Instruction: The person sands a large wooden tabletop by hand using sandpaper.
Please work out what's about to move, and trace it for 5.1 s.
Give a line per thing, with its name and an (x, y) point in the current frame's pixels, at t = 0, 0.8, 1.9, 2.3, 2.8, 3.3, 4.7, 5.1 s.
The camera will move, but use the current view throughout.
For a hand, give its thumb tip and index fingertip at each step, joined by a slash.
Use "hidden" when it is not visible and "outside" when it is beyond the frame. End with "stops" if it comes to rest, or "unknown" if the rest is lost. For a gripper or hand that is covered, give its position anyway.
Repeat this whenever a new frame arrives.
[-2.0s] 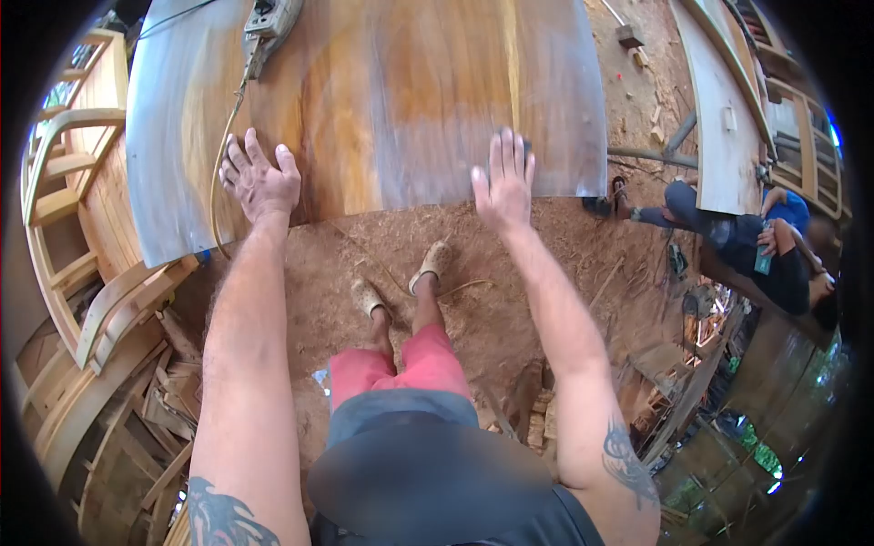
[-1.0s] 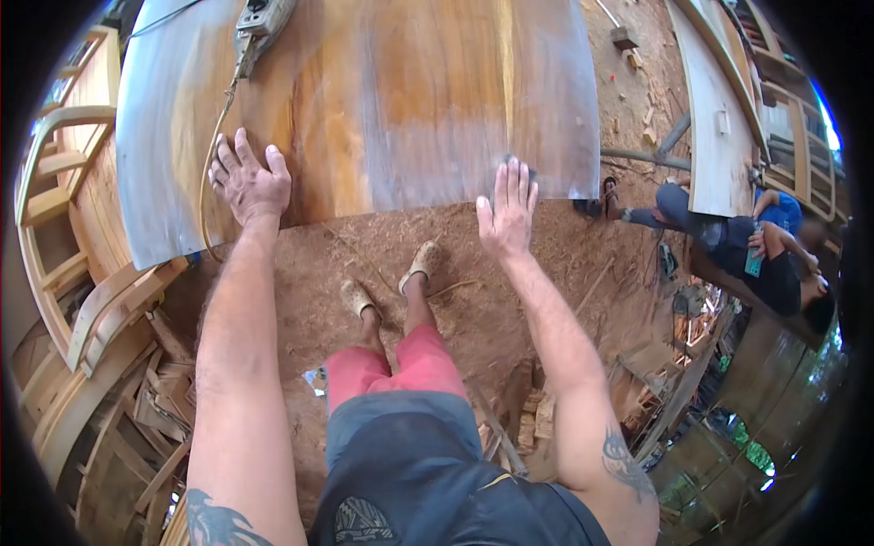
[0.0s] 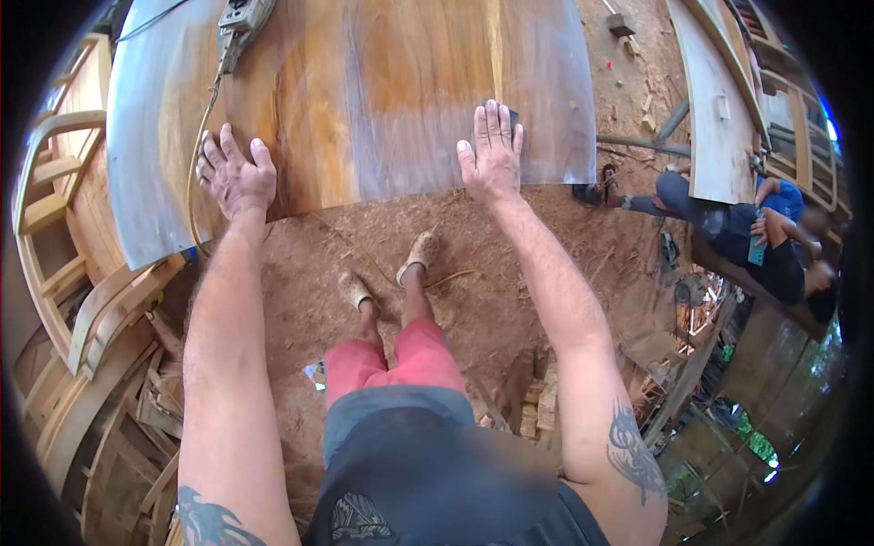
gray sandpaper piece: (504, 120) hidden (500, 167) (502, 168) (505, 160) (515, 118) (550, 123) (558, 120)

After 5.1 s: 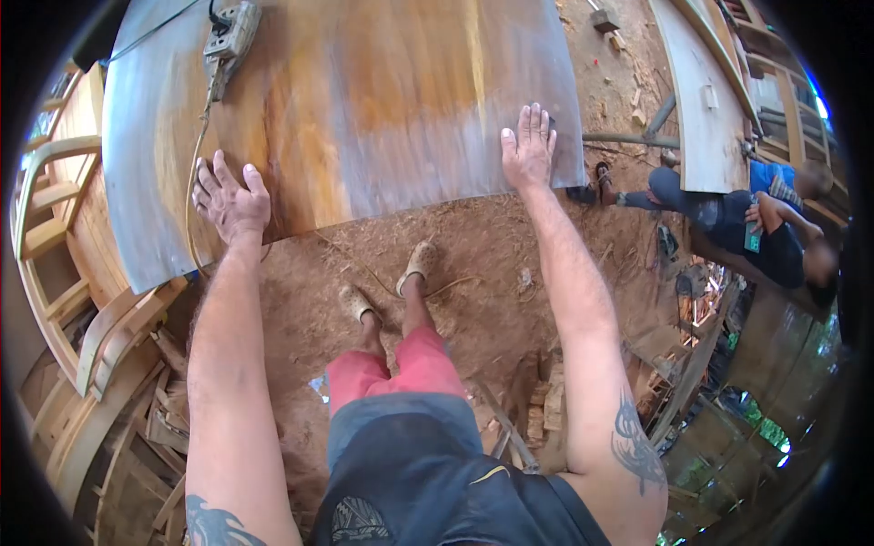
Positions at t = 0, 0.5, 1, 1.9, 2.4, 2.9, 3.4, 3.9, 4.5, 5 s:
gray sandpaper piece: (541, 126) (532, 159) (494, 183) (540, 186) (565, 187) (418, 181) (348, 184) (466, 147) (465, 132) (553, 130)
right hand: (506, 137)/(528, 109) (500, 169)/(526, 142) (479, 213)/(481, 172) (518, 203)/(535, 170) (547, 204)/(560, 171) (394, 222)/(401, 174) (313, 245)/(325, 187) (416, 164)/(459, 127) (413, 146)/(460, 113) (520, 119)/(557, 109)

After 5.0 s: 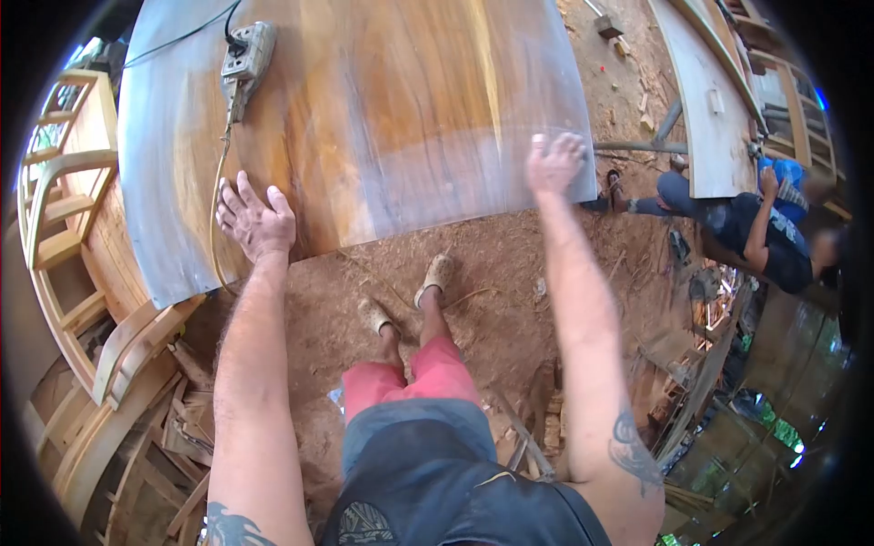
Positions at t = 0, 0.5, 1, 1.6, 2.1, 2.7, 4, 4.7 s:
gray sandpaper piece: (567, 146) (578, 140) (497, 117) (514, 128) (417, 149) (433, 156) (590, 189) (574, 203)
right hand: (535, 136)/(569, 125) (553, 134)/(581, 126) (465, 139)/(484, 110) (472, 145)/(495, 116) (382, 193)/(400, 142) (402, 198)/(420, 145) (564, 179)/(593, 174) (545, 189)/(577, 187)

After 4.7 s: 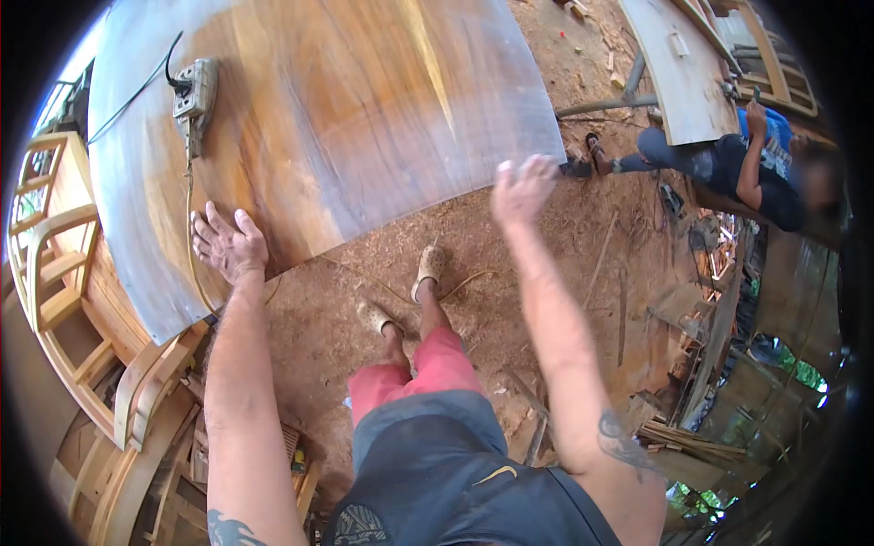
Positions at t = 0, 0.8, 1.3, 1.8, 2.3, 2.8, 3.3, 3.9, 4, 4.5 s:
gray sandpaper piece: (541, 169) (371, 216) (382, 199) (444, 165) (511, 132) (538, 119) (551, 112) (520, 92) (413, 102) (501, 110)
right hand: (507, 161)/(542, 153) (347, 263)/(360, 211) (336, 245)/(358, 194) (391, 188)/(443, 147) (466, 135)/(509, 110) (501, 107)/(533, 99) (498, 96)/(529, 87) (483, 82)/(514, 72) (365, 128)/(399, 91) (455, 109)/(503, 93)

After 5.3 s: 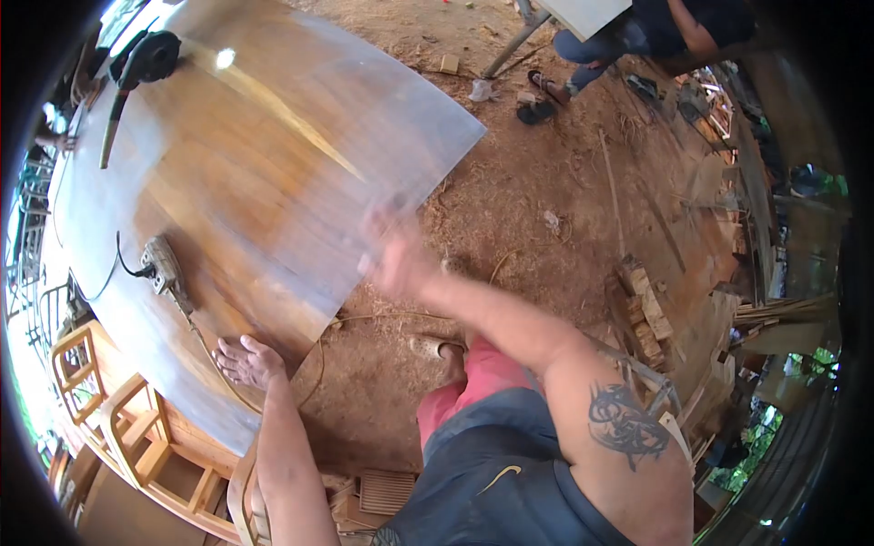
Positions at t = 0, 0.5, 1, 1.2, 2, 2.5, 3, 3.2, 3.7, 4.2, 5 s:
gray sandpaper piece: (392, 212) (426, 183) (472, 144) (443, 170) (467, 151) (424, 197) (382, 215) (428, 146) (432, 120) (417, 95) (308, 188)
right hand: (364, 259)/(372, 205) (388, 213)/(412, 166) (431, 154)/(463, 123) (402, 189)/(435, 153) (426, 159)/(463, 132) (383, 227)/(415, 181) (351, 266)/(367, 209) (390, 178)/(413, 133) (389, 143)/(419, 104) (371, 121)/(395, 81) (303, 239)/(292, 195)

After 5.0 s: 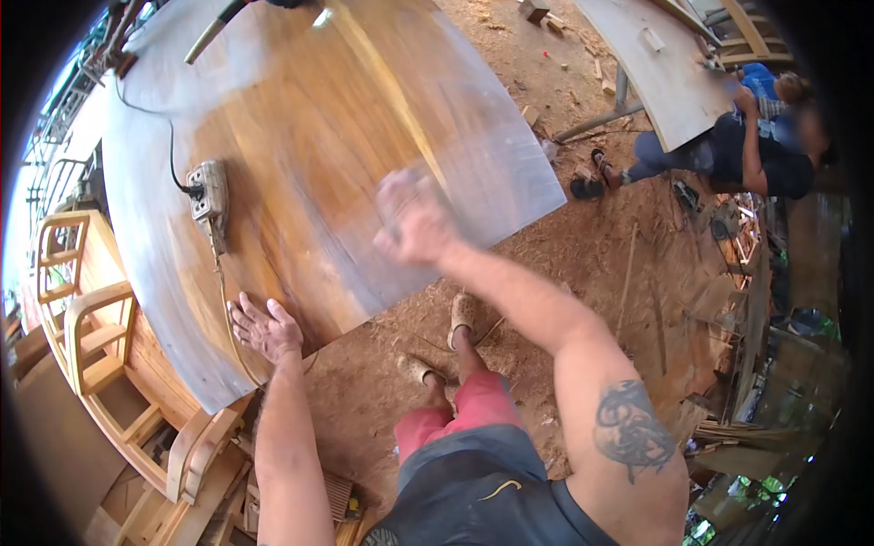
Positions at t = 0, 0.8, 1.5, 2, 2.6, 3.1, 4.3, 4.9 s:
gray sandpaper piece: (406, 187) (482, 262) (563, 373) (429, 444) (404, 479) (369, 539) (421, 353) (390, 282)
left hand: (270, 300)/(239, 292) (275, 305)/(241, 300) (408, 486)/(408, 486) (329, 467)/(331, 454) (374, 490)/(378, 480) (383, 478)/(383, 476) (381, 403)/(377, 397) (223, 275)/(210, 280)
right hand: (380, 232)/(387, 186) (472, 281)/(470, 245) (568, 368)/(563, 359) (444, 441)/(425, 426) (417, 479)/(415, 469) (374, 536)/(366, 524) (435, 339)/(445, 339) (413, 279)/(409, 274)

